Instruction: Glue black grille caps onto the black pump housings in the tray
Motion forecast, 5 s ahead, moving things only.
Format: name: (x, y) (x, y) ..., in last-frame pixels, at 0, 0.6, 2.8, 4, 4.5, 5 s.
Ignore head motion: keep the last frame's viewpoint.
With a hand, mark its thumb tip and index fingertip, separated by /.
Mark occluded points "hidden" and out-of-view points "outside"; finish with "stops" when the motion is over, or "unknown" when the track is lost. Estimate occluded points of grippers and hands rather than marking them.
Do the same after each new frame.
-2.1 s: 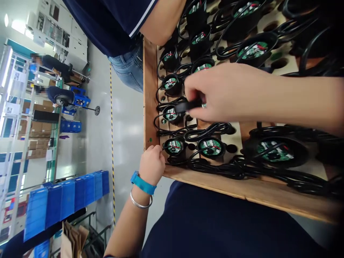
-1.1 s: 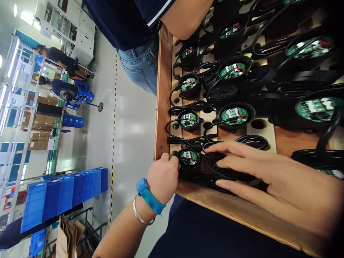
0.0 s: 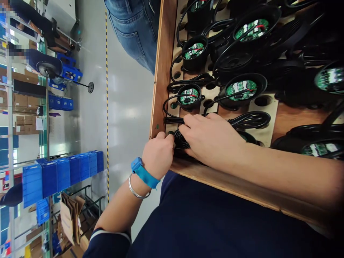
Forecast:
black round grille cap: (181, 140) (180, 141) (179, 138) (181, 141) (183, 142) (178, 147)
left hand: (166, 142)/(169, 146) (168, 142)/(171, 144) (198, 163)/(194, 150) (181, 160)/(182, 146) (183, 167)/(182, 136) (177, 147)/(179, 135)

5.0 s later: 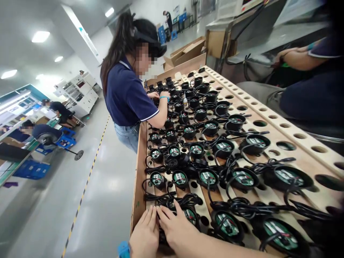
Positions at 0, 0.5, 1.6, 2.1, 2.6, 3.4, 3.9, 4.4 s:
black round grille cap: (160, 228) (157, 225) (161, 219) (159, 214) (160, 219) hidden hidden (163, 214)
left hand: (159, 228)/(159, 214) (158, 235)/(159, 219) (162, 224)/(165, 217) unknown
right hand: (162, 239)/(157, 220) (160, 237)/(154, 218) (164, 222)/(162, 218) (162, 220)/(161, 216) (162, 223)/(159, 217) unknown

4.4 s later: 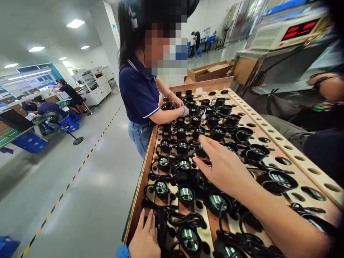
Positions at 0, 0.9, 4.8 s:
black round grille cap: (159, 226) (158, 236) (161, 226)
left hand: (160, 239)/(158, 228) (162, 246)/(163, 227) outside

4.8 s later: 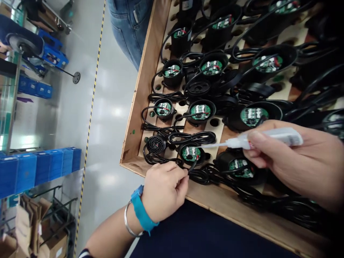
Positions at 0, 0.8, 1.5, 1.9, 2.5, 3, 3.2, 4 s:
small white glue bottle: hidden (226, 146) (226, 147) (225, 148) (221, 146) (220, 148) stops

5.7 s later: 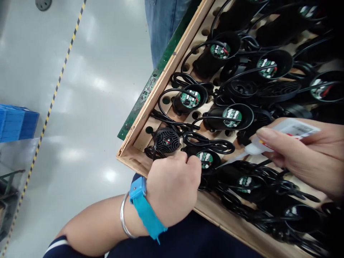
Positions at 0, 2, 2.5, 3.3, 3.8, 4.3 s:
small white glue bottle: (279, 136) outside hidden hidden hidden hidden
black round grille cap: hidden hidden outside hidden (287, 195) (246, 175)
left hand: (187, 167)/(191, 175) (272, 112)/(274, 110) outside/(341, 124) outside/(287, 163) (195, 164)/(191, 168) (190, 158)/(190, 165)
right hand: (250, 133)/(259, 148) outside unknown

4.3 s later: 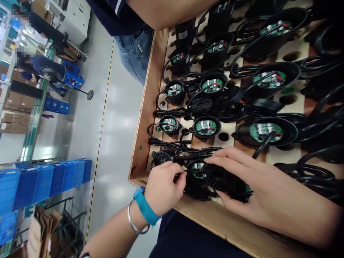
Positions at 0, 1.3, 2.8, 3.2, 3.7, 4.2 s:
black round grille cap: (222, 178) (199, 174) (199, 168) (193, 169) (197, 171) (199, 174)
left hand: (183, 173)/(185, 179) (184, 174)/(187, 181) (228, 212)/(228, 206) (209, 208)/(210, 184) (210, 216)/(206, 183) (214, 234)/(196, 178)
right hand: (221, 182)/(206, 164) (197, 176)/(197, 161) (215, 173)/(200, 161) (208, 168)/(196, 159) (220, 188)/(205, 172) (213, 197)/(199, 179)

